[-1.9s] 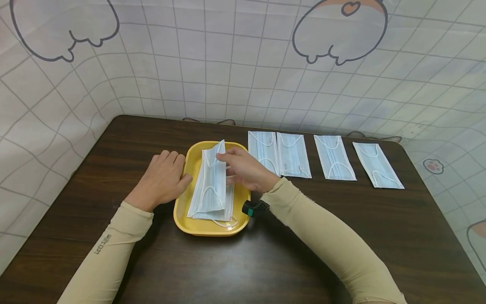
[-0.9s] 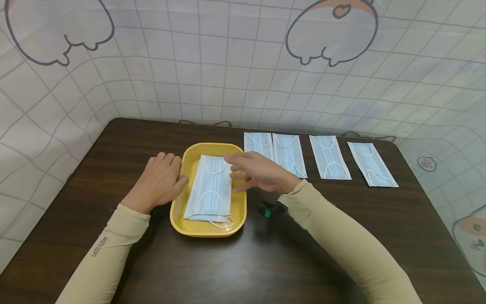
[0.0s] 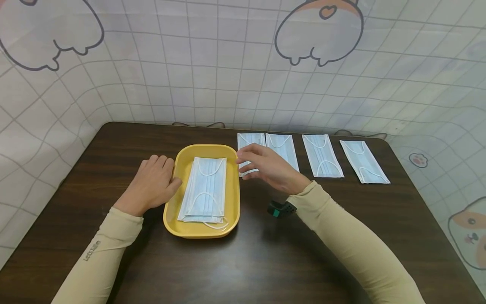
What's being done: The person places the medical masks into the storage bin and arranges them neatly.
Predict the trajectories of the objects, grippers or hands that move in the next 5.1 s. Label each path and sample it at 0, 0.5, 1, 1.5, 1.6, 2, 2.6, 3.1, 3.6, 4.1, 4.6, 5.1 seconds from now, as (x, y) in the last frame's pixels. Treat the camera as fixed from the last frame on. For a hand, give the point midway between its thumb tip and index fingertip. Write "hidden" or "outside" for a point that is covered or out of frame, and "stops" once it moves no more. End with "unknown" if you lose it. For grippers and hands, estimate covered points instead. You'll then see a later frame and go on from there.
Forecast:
right hand: (238, 157) (247, 156) (255, 150) (260, 146) (260, 146) (259, 147) (258, 151) (260, 152) (261, 152) (258, 158) (258, 158) (259, 153)

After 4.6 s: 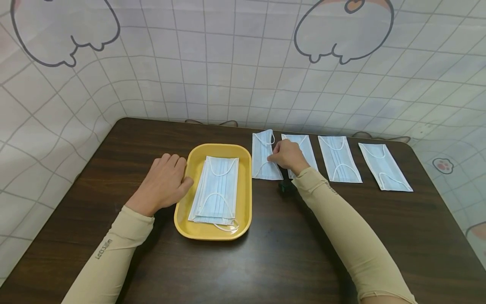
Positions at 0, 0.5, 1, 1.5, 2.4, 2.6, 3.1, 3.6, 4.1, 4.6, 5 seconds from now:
light blue medical mask: (265, 155) (263, 157) (264, 157) (267, 156) (273, 153) (272, 152) (267, 154) (253, 161) (234, 167) (223, 173) (216, 179)
right hand: (271, 158) (272, 153) (273, 154) (275, 151) (282, 149) (283, 148) (278, 151) (263, 159) (244, 163) (235, 166) (229, 170)

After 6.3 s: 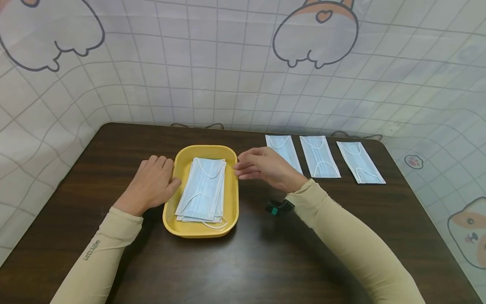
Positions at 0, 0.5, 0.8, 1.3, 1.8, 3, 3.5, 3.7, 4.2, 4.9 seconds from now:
right hand: (238, 161) (249, 154) (259, 152) (274, 147) (285, 144) (293, 153) (293, 156) stops

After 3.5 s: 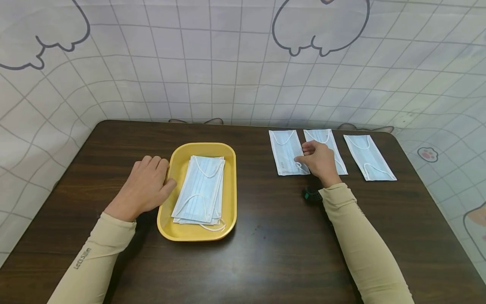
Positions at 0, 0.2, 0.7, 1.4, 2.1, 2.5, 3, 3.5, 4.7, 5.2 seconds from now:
light blue medical mask: (288, 153) (288, 153) (289, 153) (289, 155) (288, 156) (289, 156) (289, 157) (286, 153) (276, 153) (265, 153)
right hand: (296, 153) (297, 153) (297, 155) (296, 154) (294, 155) (295, 154) (293, 154) (290, 148) (281, 147) (271, 148)

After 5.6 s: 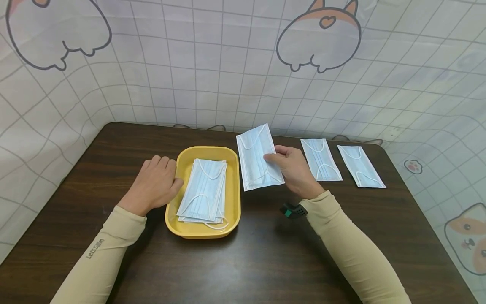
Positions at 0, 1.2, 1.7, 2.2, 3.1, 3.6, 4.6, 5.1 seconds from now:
light blue medical mask: (259, 158) (217, 172) (208, 180) (202, 183) (200, 188) stops
right hand: (263, 154) (222, 165) (212, 170) (209, 171) (216, 176) (231, 172) (271, 158) (286, 153)

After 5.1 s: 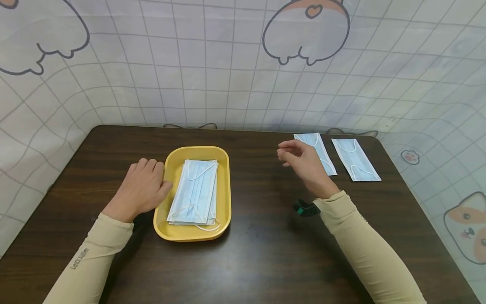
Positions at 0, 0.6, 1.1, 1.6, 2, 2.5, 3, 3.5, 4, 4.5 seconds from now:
right hand: (277, 150) (287, 144) (297, 141) (308, 140) (315, 143) (318, 148) (319, 153) (320, 154) (322, 154) (319, 159)

